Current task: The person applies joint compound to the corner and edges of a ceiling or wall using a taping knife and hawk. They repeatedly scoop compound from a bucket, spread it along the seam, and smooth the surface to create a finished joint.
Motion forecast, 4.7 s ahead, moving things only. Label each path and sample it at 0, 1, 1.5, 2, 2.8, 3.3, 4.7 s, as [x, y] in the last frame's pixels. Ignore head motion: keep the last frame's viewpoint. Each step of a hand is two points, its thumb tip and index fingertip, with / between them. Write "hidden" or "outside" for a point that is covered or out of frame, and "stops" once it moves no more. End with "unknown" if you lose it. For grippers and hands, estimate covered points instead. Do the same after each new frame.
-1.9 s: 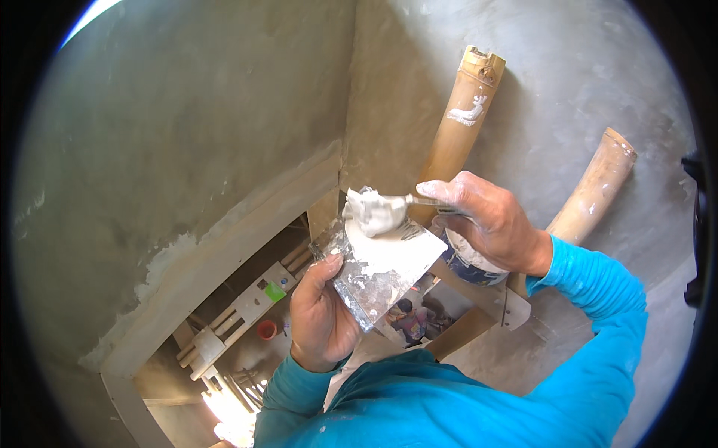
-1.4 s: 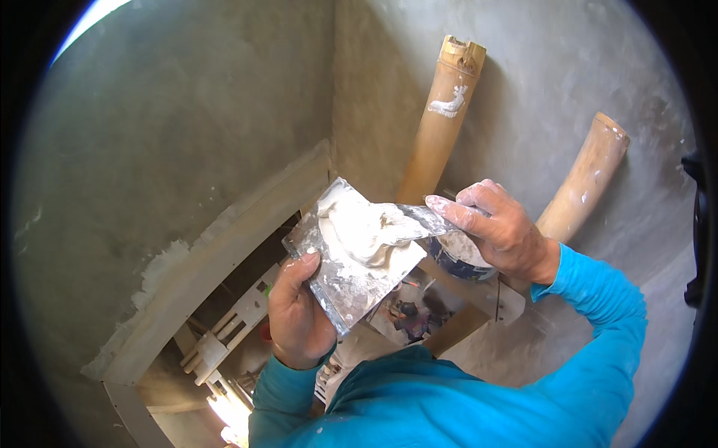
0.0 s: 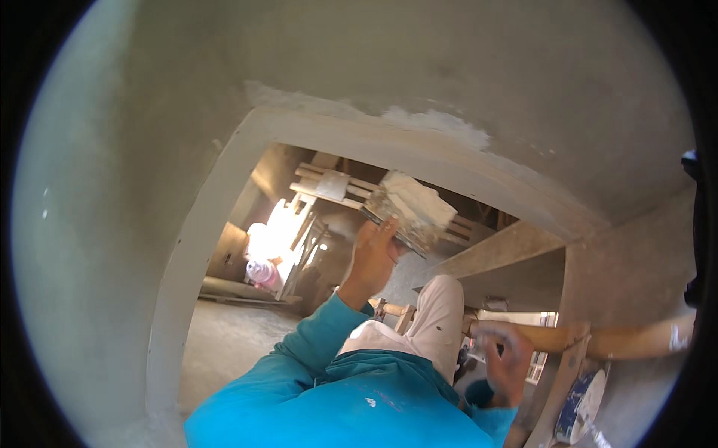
wide rectangular metal plastering blade: [409, 213] [301, 98] [279, 130] [358, 136] [293, 138] [398, 146] [434, 160]
left hand: [389, 222]/[398, 211] [328, 106]/[319, 112] [283, 140]/[280, 144] [357, 156]/[351, 165] [303, 149]/[300, 155] [401, 168]/[394, 160] [430, 185]/[419, 172]
right hand: [483, 340]/[483, 328] [609, 50]/[610, 42] unknown

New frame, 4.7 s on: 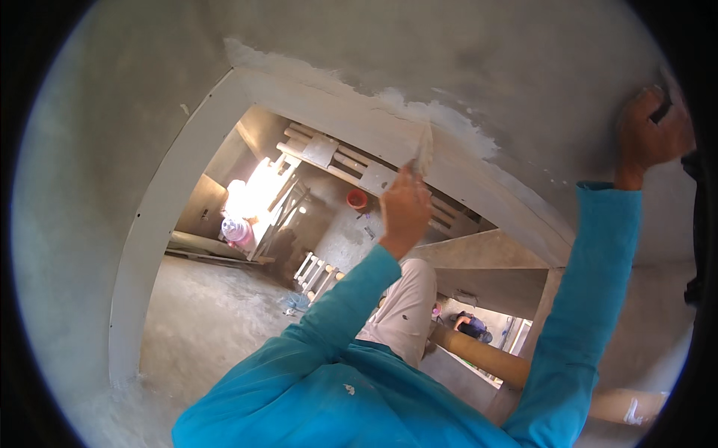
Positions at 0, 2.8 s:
wide rectangular metal plastering blade: [423, 151] [481, 194]
left hand: [414, 179]/[404, 162] [472, 213]/[464, 208]

